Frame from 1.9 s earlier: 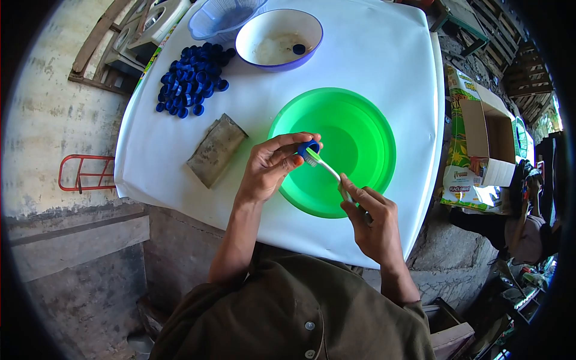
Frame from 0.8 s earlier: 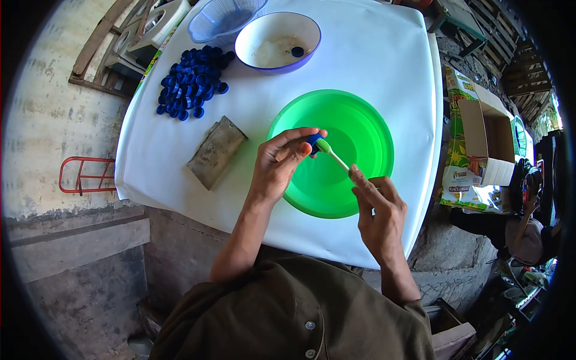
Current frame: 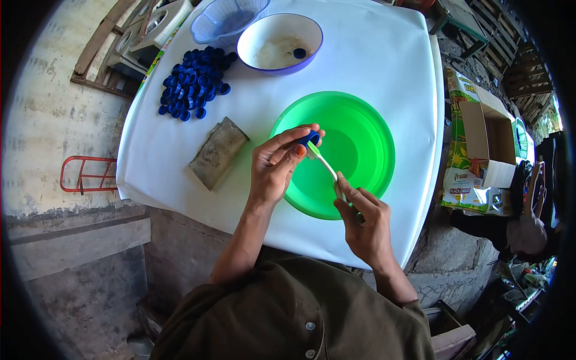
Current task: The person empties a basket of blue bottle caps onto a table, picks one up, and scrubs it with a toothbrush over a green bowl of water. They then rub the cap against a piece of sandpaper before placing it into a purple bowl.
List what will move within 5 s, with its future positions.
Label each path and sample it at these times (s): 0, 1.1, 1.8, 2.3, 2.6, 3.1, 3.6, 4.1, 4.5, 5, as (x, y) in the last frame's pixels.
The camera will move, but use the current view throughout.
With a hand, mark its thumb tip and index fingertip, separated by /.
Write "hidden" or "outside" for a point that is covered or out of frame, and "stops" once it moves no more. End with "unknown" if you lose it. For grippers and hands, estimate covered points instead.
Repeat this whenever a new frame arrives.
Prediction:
blue bottle cap: (309, 139) (311, 138) (305, 148) (307, 147) (310, 151) (308, 150) (312, 161) (309, 157) (309, 158) (311, 177)
green and white toothbrush: (336, 177) (337, 177) (338, 176) (337, 182) (340, 184) (338, 186) (349, 178) (348, 185) (349, 180) (352, 179)
left hand: (301, 149)/(308, 126) (301, 142)/(317, 126) (295, 142)/(311, 135) (300, 153)/(314, 135) (303, 146)/(318, 144) (302, 143)/(316, 141) (308, 155)/(321, 146) (307, 166)/(317, 146) (307, 158)/(321, 150) (317, 158)/(320, 169)
right hand: (338, 203)/(337, 173) (341, 205)/(336, 182) (348, 198)/(341, 172) (342, 202)/(333, 191) (350, 194)/(344, 174) (345, 200)/(342, 182) (367, 187)/(361, 168) (363, 194)/(358, 175) (366, 189)/(360, 170) (374, 183)/(367, 166)

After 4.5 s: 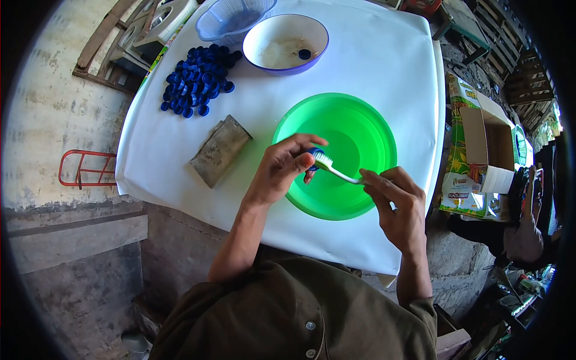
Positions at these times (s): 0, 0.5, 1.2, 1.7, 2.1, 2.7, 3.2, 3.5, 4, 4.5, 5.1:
blue bottle cap: (314, 158) (314, 177) (325, 165) (327, 148) (322, 146) (316, 141) (320, 144) (316, 138) (312, 148) (316, 157) (316, 157)
green and white toothbrush: (353, 181) (355, 180) (376, 168) (381, 167) (370, 177) (374, 162) (358, 171) (354, 169) (362, 179) (346, 180) (352, 179)
left hand: (312, 157)/(325, 150) (321, 158)/(323, 170) (318, 171)/(325, 157) (329, 159)/(334, 142) (325, 157)/(326, 131) (318, 153)/(317, 127) (320, 154)/(320, 136) (312, 144)/(316, 125) (312, 151)/(317, 139) (316, 156)/(324, 148) (316, 159)/(320, 146)
right hand: (368, 190)/(363, 171) (377, 184)/(370, 167) (389, 183)/(389, 174) (393, 184)/(394, 173) (386, 190)/(378, 179) (383, 187)/(381, 162) (364, 196)/(363, 166) (360, 196)/(359, 164) (356, 198)/(360, 183) (347, 195)/(346, 176) (349, 197)/(350, 177)

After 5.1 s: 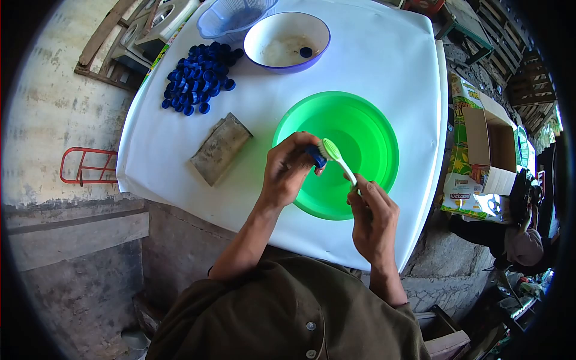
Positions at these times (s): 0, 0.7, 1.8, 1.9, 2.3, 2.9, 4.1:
blue bottle cap: (316, 156) (308, 148) (307, 144) (313, 153) (310, 150) (306, 145) (317, 154)
green and white toothbrush: (352, 178) (344, 179) (337, 183) (342, 178) (341, 180) (338, 184) (344, 177)
left hand: (316, 158)/(320, 144) (312, 146)/(311, 137) (310, 147)/(307, 134) (317, 151)/(315, 139) (316, 152)/(310, 138) (310, 149)/(301, 137) (315, 167)/(321, 126)
right hand: (349, 196)/(350, 176) (344, 198)/(346, 177) (338, 202)/(339, 183) (341, 196)/(341, 176) (339, 199)/(341, 179) (337, 200)/(338, 182) (337, 193)/(340, 176)

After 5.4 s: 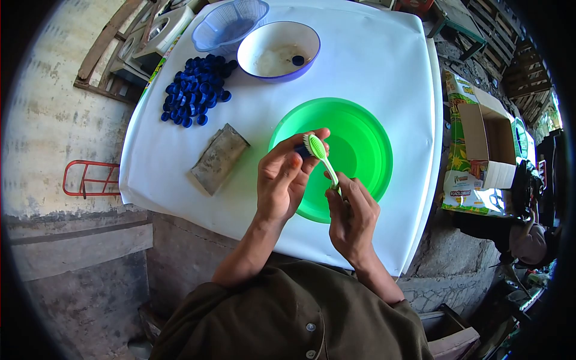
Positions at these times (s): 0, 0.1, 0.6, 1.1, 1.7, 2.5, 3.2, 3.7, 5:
blue bottle cap: (303, 150) (300, 147) (303, 144) (303, 151) (307, 157) (303, 158) (304, 152) (291, 144) (294, 144)
green and white toothbrush: (334, 177) (331, 183) (333, 185) (338, 189) (333, 188) (333, 191) (332, 189) (327, 192) (330, 188)
left hand: (292, 158)/(310, 132) (287, 159)/(303, 132) (292, 153)/(307, 127) (292, 163)/(306, 131) (298, 170)/(313, 141) (288, 167)/(301, 132) (275, 152)/(295, 130) (265, 143)/(290, 123) (269, 150)/(298, 128)
right hand: (327, 192)/(331, 174) (327, 197)/(329, 180) (329, 200)/(331, 183) (331, 204)/(333, 187) (328, 199)/(329, 180) (326, 204)/(325, 187) (326, 199)/(328, 181) (323, 204)/(324, 187) (326, 204)/(327, 186)

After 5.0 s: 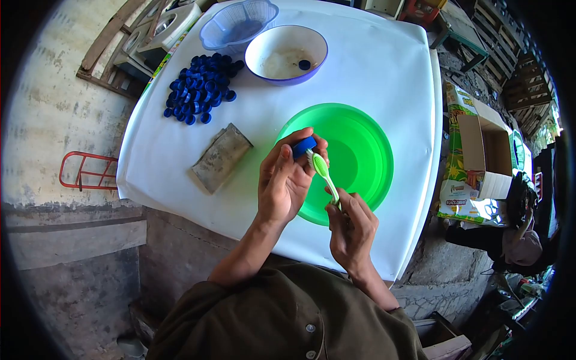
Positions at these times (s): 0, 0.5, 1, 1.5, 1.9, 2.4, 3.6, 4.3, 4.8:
blue bottle cap: (303, 147) (321, 170) (298, 156) (326, 175) (327, 166) (329, 151) (328, 161) (332, 163) (327, 172)
green and white toothbrush: (334, 192) (331, 192) (334, 195) (371, 178) (355, 175) (367, 170) (381, 169) (387, 171) (388, 170)
left hand: (278, 151)/(307, 131) (304, 167)/(336, 139) (282, 148)/(306, 128) (325, 182)/(326, 168) (314, 176)/(323, 160) (333, 163)/(324, 133) (325, 168)/(334, 151) (330, 173)/(333, 152) (320, 179)/(328, 166)
right hand: (329, 207)/(331, 189) (324, 209)/(328, 191) (331, 209)/(334, 193) (375, 190)/(378, 183) (367, 185)/(370, 184) (370, 185)/(373, 174) (383, 182)/(387, 175) (388, 184)/(390, 180) (391, 185)/(393, 181)

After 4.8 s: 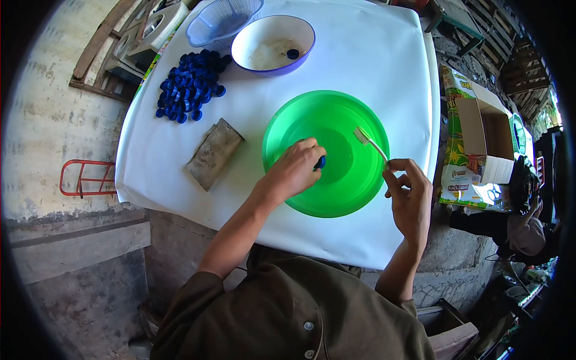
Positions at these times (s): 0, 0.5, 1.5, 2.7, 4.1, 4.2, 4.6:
blue bottle cap: (320, 162) (324, 150) (315, 153) (214, 160) (214, 141) stops
green and white toothbrush: (383, 157) (387, 159) (385, 158) (335, 162) (329, 167) (327, 164) (331, 167)
left hand: (314, 169)/(322, 155) (320, 164)/(314, 149) (313, 161)/(314, 146) (220, 165)/(211, 155) (220, 146)/(214, 137) (220, 143)/(213, 135) (219, 149)/(210, 132)
right hand: (387, 172)/(389, 168) (389, 176)/(390, 171) (387, 177)/(390, 174) (340, 180)/(345, 168) (330, 182)/(338, 178) (329, 181)/(338, 178) (333, 184)/(342, 179)

